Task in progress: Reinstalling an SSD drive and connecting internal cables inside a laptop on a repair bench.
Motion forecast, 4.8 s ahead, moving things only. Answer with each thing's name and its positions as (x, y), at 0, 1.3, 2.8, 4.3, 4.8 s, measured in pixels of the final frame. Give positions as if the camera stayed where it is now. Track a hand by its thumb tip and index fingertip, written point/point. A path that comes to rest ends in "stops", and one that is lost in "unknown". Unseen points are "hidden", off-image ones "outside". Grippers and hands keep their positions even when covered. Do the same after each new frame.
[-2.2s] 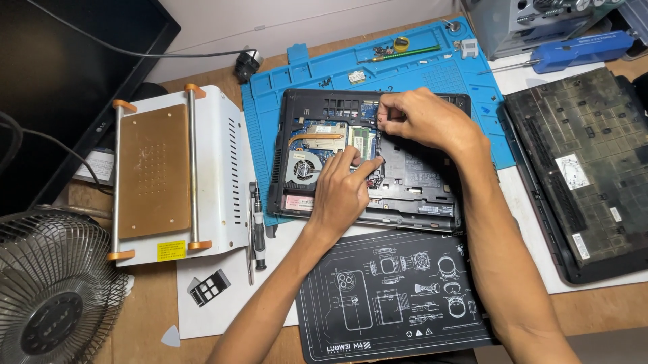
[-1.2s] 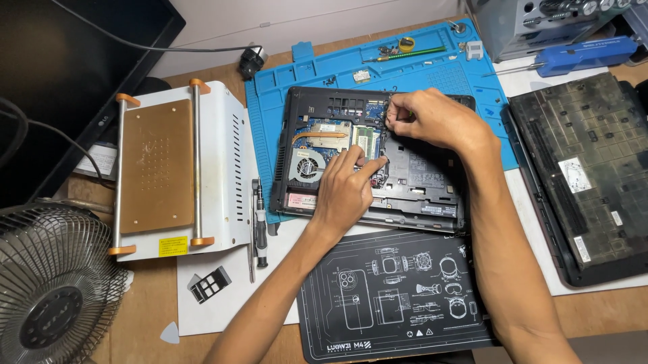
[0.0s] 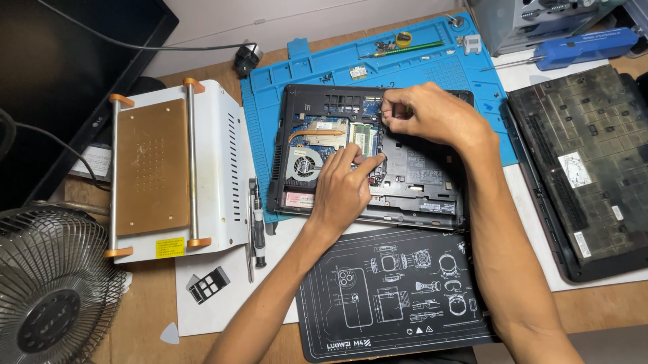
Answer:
thin black internal laptop cable: (383, 130) (383, 130) (382, 126) (379, 120) (374, 119)
left hand: (357, 170)/(381, 161) (358, 170)/(380, 160) (374, 150)/(381, 141) (364, 152)/(379, 140) (365, 151)/(379, 140)
right hand: (393, 126)/(392, 123) (389, 128)/(397, 128) (382, 137)/(399, 129) (381, 116)/(380, 113) (376, 116)/(382, 115)

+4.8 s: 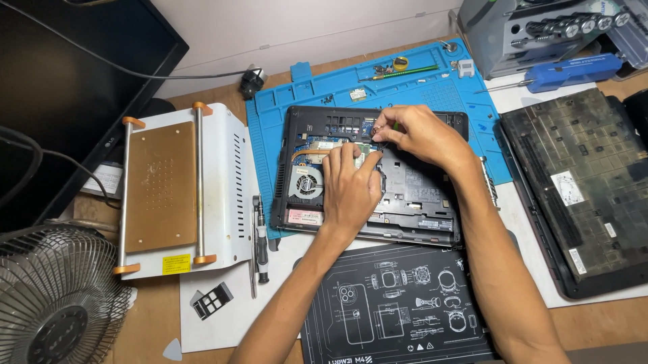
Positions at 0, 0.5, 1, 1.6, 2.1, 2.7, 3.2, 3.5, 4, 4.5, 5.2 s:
right hand: (374, 137)/(380, 136) (375, 134)/(384, 138) (379, 137)/(389, 138) (376, 135)/(385, 137) (381, 135)/(383, 135) (378, 134)/(376, 133) (388, 122)/(385, 123) (386, 138)/(389, 136) (384, 137)/(388, 137) (382, 138)/(388, 141) (379, 129)/(368, 116)

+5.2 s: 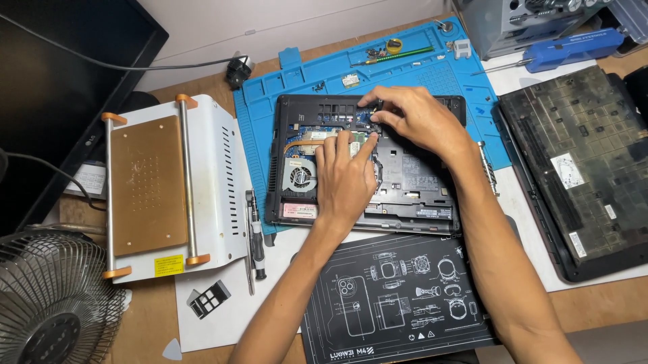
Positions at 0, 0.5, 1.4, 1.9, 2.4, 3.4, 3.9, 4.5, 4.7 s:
left hand: (356, 161)/(374, 141) (356, 161)/(374, 140) (356, 160)/(375, 141) (357, 161)/(375, 140) (356, 161)/(373, 140) (357, 160)/(374, 140) (359, 157)/(374, 141) (354, 119)/(365, 111) (353, 122)/(364, 118)
right hand: (374, 117)/(362, 104) (372, 118)/(377, 117) (374, 118)/(379, 121) (377, 126)/(381, 121) (370, 117)/(371, 116) (374, 113)/(370, 115) (380, 113)/(377, 115) (381, 115)/(385, 115) (378, 114)/(383, 115)

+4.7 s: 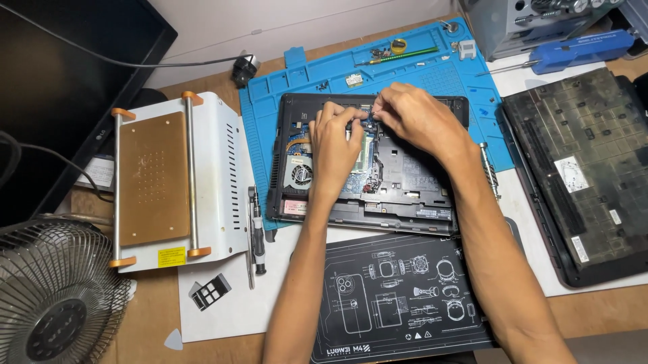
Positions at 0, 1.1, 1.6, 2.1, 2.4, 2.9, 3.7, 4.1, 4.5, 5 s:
left hand: (355, 122)/(366, 118) (369, 128)/(367, 126) (370, 130)/(368, 126) (374, 132)/(367, 127) (376, 132)/(366, 129) (375, 132)/(366, 128) (362, 130)/(363, 128) stops
right hand: (380, 115)/(385, 115) (383, 123)/(390, 125) (379, 127)/(388, 125) (388, 123)/(393, 124) (383, 122)/(392, 124) (381, 121)/(391, 125) (376, 122)/(379, 125) (374, 123)/(374, 123) (369, 122)/(369, 120) (372, 120)/(369, 118)

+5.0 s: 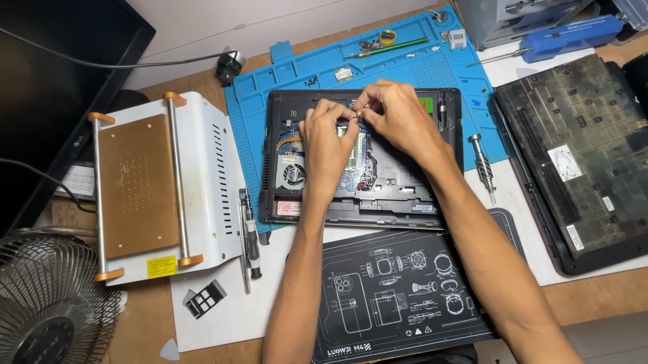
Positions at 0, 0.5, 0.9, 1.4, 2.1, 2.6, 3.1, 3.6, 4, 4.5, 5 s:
right hand: (363, 116)/(359, 113) (364, 114)/(362, 114) (364, 114)/(365, 113) (363, 116)/(364, 118) (364, 115)/(362, 99) (368, 100)/(363, 95) (361, 112)/(358, 110) (363, 111)/(363, 109) (359, 114)/(360, 109) (360, 115)/(360, 111) (358, 116)/(360, 115)

